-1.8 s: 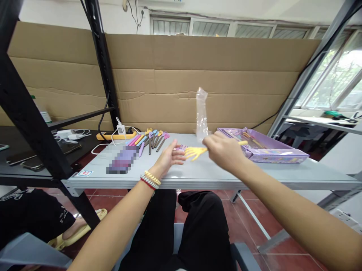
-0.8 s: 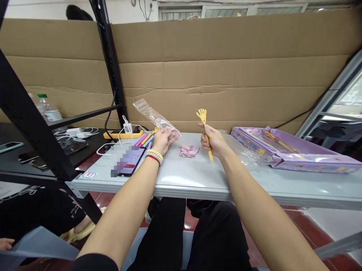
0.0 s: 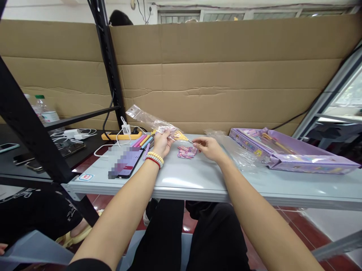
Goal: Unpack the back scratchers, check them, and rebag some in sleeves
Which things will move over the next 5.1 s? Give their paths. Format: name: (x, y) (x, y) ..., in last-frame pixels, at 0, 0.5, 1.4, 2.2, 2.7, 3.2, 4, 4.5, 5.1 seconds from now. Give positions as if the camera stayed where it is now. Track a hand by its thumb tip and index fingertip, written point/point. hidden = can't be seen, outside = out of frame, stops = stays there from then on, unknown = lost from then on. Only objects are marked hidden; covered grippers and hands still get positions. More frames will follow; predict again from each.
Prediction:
yellow back scratcher: (191, 142) (180, 138) (174, 129) (177, 132) (167, 127) (183, 130) (175, 123) (181, 126) (183, 129)
clear plastic sleeve: (153, 122) (151, 120) (171, 125) (175, 129) (164, 124) (181, 123) (175, 119) (183, 120) (186, 124)
left hand: (171, 128)/(170, 129) (173, 129)/(170, 129) (187, 138)/(186, 137) (188, 144)/(187, 142) (181, 138)/(181, 136) (192, 143)/(191, 144) (181, 145)/(180, 136) (177, 146)/(180, 139) (177, 148)/(180, 141)
right hand: (193, 145)/(192, 144) (189, 148)/(193, 145) (186, 146)/(198, 147) (185, 152)/(189, 144) (188, 156)/(186, 140) (187, 151)/(191, 151) (191, 151)/(194, 150) (184, 147)/(187, 148) (183, 150)/(186, 151)

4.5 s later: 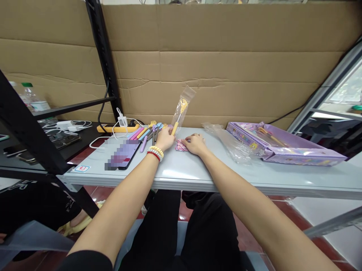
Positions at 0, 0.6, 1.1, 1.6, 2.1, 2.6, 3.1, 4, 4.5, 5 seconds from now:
yellow back scratcher: (179, 118) (181, 122) (179, 119) (175, 139) (188, 148) (185, 148) (191, 148) (192, 152) (192, 153) (198, 159)
clear plastic sleeve: (181, 112) (184, 116) (181, 113) (176, 135) (190, 144) (193, 143) (196, 146) (196, 150) (196, 150) (200, 155)
pink label card: hidden hidden (185, 142) (201, 128) (207, 121) (225, 123) (226, 127) (223, 135) (220, 134) (222, 139)
left hand: (174, 139)/(177, 132) (175, 141)/(177, 134) (175, 140)/(177, 133) (175, 156)/(175, 153) (177, 173)/(182, 168) (168, 169)/(176, 160) (173, 169)/(181, 163) (175, 171)/(182, 165) (177, 172)/(182, 169) (186, 180)/(186, 177)
right hand: (182, 140)/(185, 141) (180, 143)/(183, 144) (180, 146)/(184, 143) (202, 129)/(200, 134) (209, 129)/(208, 130) (225, 122)/(230, 125) (222, 131)/(224, 125) (223, 136)/(225, 134) (223, 131)/(221, 134) (220, 137)/(223, 142)

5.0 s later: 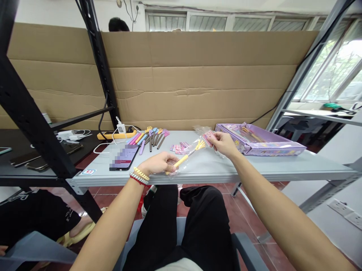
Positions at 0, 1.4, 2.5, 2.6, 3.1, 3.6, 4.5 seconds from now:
yellow back scratcher: (188, 155) (189, 143) (244, 134) (243, 132) hidden hidden hidden
clear plastic sleeve: (191, 153) (188, 139) (242, 133) (241, 131) hidden hidden hidden
pink label card: (208, 139) (183, 115) (233, 127) (231, 125) hidden hidden hidden
left hand: (179, 172)/(180, 170) (197, 151)/(195, 157) (167, 148)/(165, 147) (166, 149)/(165, 148) (166, 138)/(167, 138) (172, 143)/(173, 143) (177, 144)/(175, 142)
right hand: (206, 137)/(209, 141) (186, 166)/(199, 165) (243, 137)/(251, 139) (242, 137)/(250, 139) (220, 120)/(227, 124) (184, 140)/(186, 139) (183, 137)/(186, 139)

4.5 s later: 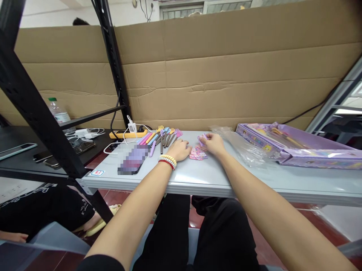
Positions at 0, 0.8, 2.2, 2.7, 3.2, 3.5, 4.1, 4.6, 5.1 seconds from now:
purple-claw telescopic back scratcher: hidden hidden (175, 125) (211, 132) stops
purple handle grip: (152, 149) (152, 149) (152, 149) (152, 149) (162, 145) (168, 142) (181, 137) (183, 143) (183, 142)
pink label card: (202, 142) (192, 139) hidden hidden hidden hidden hidden hidden hidden
left hand: (191, 146)/(189, 144) (189, 138)/(188, 144) (173, 138)/(173, 134) (174, 139)/(174, 137) (157, 143)/(154, 141) (161, 142)/(159, 136) (180, 140)/(184, 137) (184, 143)/(188, 141) (187, 141)/(187, 138)
right hand: (199, 138)/(202, 140) (192, 144)/(195, 142) (196, 139)/(198, 142) (204, 128)/(202, 133) (206, 127)/(203, 133) (205, 129)/(204, 132) (211, 130)/(210, 130) (214, 133)/(213, 132) (212, 133)/(211, 132)

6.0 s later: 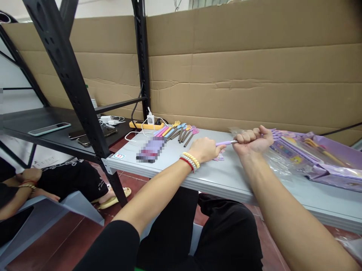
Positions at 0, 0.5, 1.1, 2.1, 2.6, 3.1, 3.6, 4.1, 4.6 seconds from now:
purple-claw telescopic back scratcher: (240, 141) (254, 149) (251, 157) (223, 133) (217, 139) (205, 129) (199, 131) (196, 131) (195, 127)
purple handle grip: (223, 144) (230, 152) (225, 160) (210, 134) (205, 140) (198, 135) (195, 136) (192, 135) (192, 133)
clear plastic sleeve: hidden hidden hidden hidden hidden hidden (254, 144) (255, 143) (245, 140)
left hand: (228, 147)/(212, 150) (228, 150)/(222, 162) (224, 161)/(217, 172) (209, 135)/(209, 136) (206, 142)/(202, 142) (197, 137)/(201, 134) (194, 139)/(196, 135) (193, 139)/(194, 138) (195, 135)/(194, 132)
right hand: (261, 127)/(258, 141) (264, 132)/(267, 149) (281, 142)/(274, 156) (228, 126)/(229, 131) (225, 133)/(227, 138) (224, 143)/(226, 141) (245, 145)/(252, 142) (260, 153)/(266, 150) (242, 144)/(246, 142)

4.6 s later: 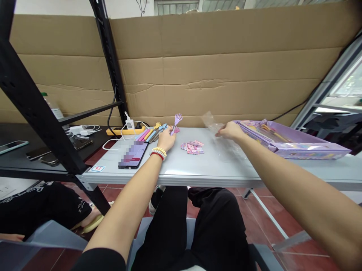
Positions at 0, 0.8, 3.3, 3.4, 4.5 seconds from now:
purple-claw telescopic back scratcher: (175, 127) (177, 127) (206, 148) (200, 148) (198, 148)
purple handle grip: (172, 133) (180, 141) (139, 148) (151, 149) (165, 151)
clear plastic sleeve: (218, 132) (190, 149) (189, 144) stops
left hand: (175, 134)/(175, 132) (181, 128)/(180, 131) (150, 148)/(147, 150) (159, 150)/(155, 150) (169, 155)/(166, 154)
right hand: (216, 136)/(219, 135) (188, 138)/(190, 143) unknown

